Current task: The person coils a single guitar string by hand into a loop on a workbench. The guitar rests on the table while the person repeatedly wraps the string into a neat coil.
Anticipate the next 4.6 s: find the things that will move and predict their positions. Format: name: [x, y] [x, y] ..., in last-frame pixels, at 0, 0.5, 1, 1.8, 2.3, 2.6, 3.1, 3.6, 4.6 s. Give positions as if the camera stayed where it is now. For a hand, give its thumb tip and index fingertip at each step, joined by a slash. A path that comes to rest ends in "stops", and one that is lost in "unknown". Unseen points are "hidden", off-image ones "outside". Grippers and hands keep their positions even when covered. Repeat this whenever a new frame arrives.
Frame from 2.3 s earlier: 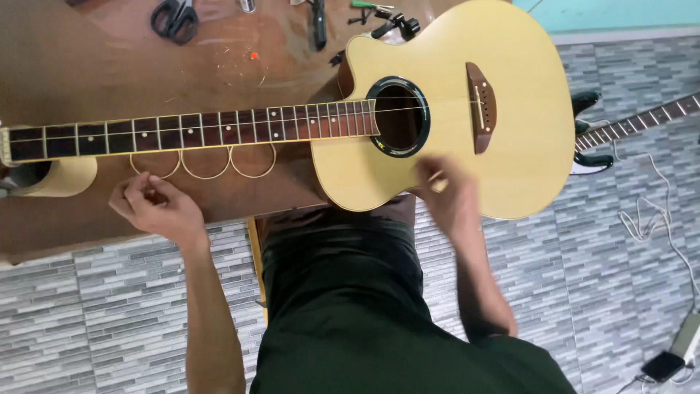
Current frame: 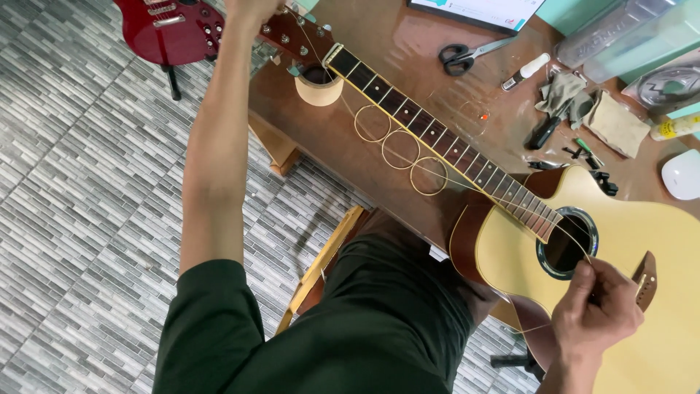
bronze guitar string: [443, 177] [449, 157] [453, 134] [421, 334] [411, 314] [418, 326] [415, 323] [430, 322] [435, 324]
right hand: [591, 264]/[590, 266] [587, 274]/[587, 273] [531, 310]/[521, 307] [499, 280]/[490, 283] [497, 275]/[482, 278] [503, 277]/[493, 282] [492, 286]/[488, 281] [507, 276]/[500, 281] [505, 280]/[507, 293]

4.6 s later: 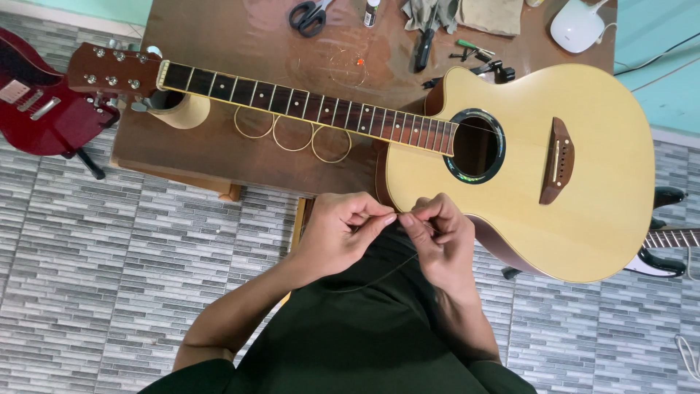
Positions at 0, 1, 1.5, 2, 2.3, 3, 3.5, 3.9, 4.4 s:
bronze guitar string: [366, 285] [377, 285] [376, 285] [370, 285] [370, 285] [373, 283] [386, 280] [395, 277] [392, 277]
left hand: [389, 218]/[394, 216] [399, 223]/[403, 224] [399, 220]/[408, 218] [394, 229]/[404, 225] [401, 230]/[410, 226] [398, 238]/[408, 239] [402, 237]/[415, 236] [403, 241]/[418, 245] [406, 239]/[418, 237]
right hand: [403, 215]/[410, 226] [410, 220]/[411, 217] [412, 221]/[414, 227] [407, 230]/[409, 231] [408, 230]/[411, 229] [412, 239]/[414, 237] [414, 230]/[419, 240] [422, 230]/[422, 239] [418, 250]/[425, 248]

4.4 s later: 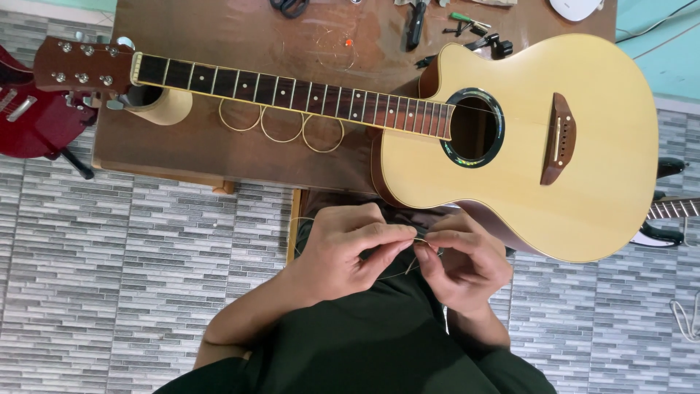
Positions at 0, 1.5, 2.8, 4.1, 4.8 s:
left hand: [404, 234]/[417, 232] [408, 218]/[416, 217] [404, 212]/[406, 207] [402, 214]/[405, 214] [402, 220]/[403, 220]
right hand: [417, 244]/[425, 241] [410, 223]/[417, 215] [412, 213]/[414, 213] [417, 218]/[414, 215] [420, 226]/[413, 222]

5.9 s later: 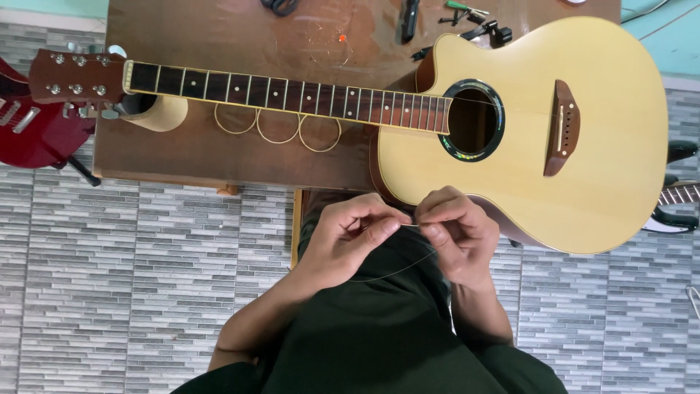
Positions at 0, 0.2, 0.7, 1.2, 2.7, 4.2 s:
bronze guitar string: [388, 275] [389, 276] [390, 276] [380, 282] [395, 296] [387, 293]
left hand: [397, 223]/[410, 223] [402, 223]/[411, 217] [404, 216]/[412, 212] [381, 193]/[388, 183] [407, 216]/[413, 215] [410, 230]/[415, 227]
right hand: [425, 222]/[422, 221] [422, 220]/[423, 218] [434, 202]/[448, 163] [376, 193]/[373, 189] [418, 214]/[419, 214] [412, 225]/[414, 227]

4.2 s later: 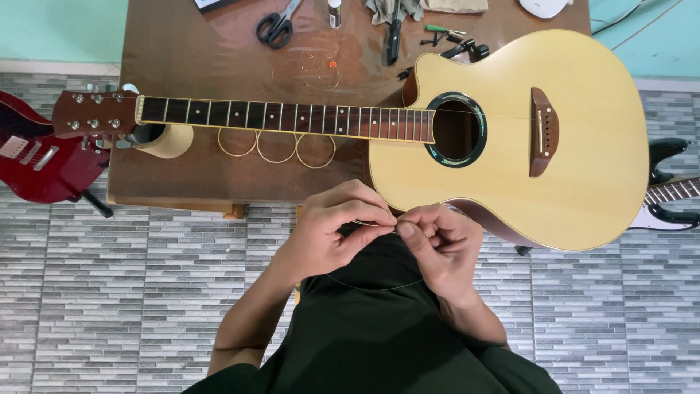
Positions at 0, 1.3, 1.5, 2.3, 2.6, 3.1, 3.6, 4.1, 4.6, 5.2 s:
left hand: [393, 226]/[397, 222] [387, 229]/[383, 231] [389, 227]/[385, 231] [387, 235]/[387, 235] [387, 232]/[388, 234] [372, 207]/[373, 204] [378, 203]/[382, 191] [386, 206]/[386, 196] [384, 222]/[382, 211] [384, 223]/[384, 221]
right hand: [400, 225]/[402, 227] [404, 237]/[400, 229] [402, 244]/[400, 235] [412, 247]/[403, 246] [416, 249]/[401, 245] [416, 229]/[401, 218] [408, 216]/[404, 204] [390, 211]/[389, 207] [394, 219]/[396, 212] [391, 228]/[392, 228]

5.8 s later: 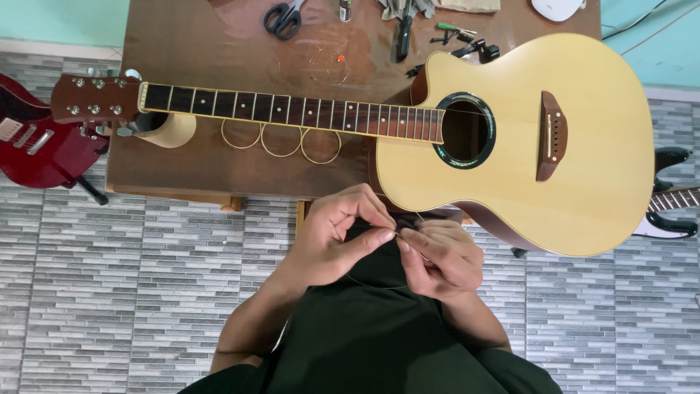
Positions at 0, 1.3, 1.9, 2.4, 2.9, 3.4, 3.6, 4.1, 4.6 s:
bronze guitar string: [377, 287] [386, 283] [391, 283] [387, 252] [387, 284] [386, 284] [385, 284] [384, 284] [387, 289]
left hand: [393, 239]/[391, 228] [416, 231]/[412, 222] [407, 223]/[405, 223] [400, 219]/[398, 217] [400, 212]/[393, 202] [396, 208]/[393, 196] [394, 211]/[389, 205] [398, 210]/[395, 201] [397, 198]/[392, 182]
right hand: [405, 235]/[397, 234] [420, 233]/[414, 234] [410, 232]/[403, 234] [414, 227]/[403, 224] [404, 216]/[407, 211] [406, 219]/[407, 216] [402, 221]/[403, 218] [403, 215]/[408, 208] [406, 208]/[409, 201]

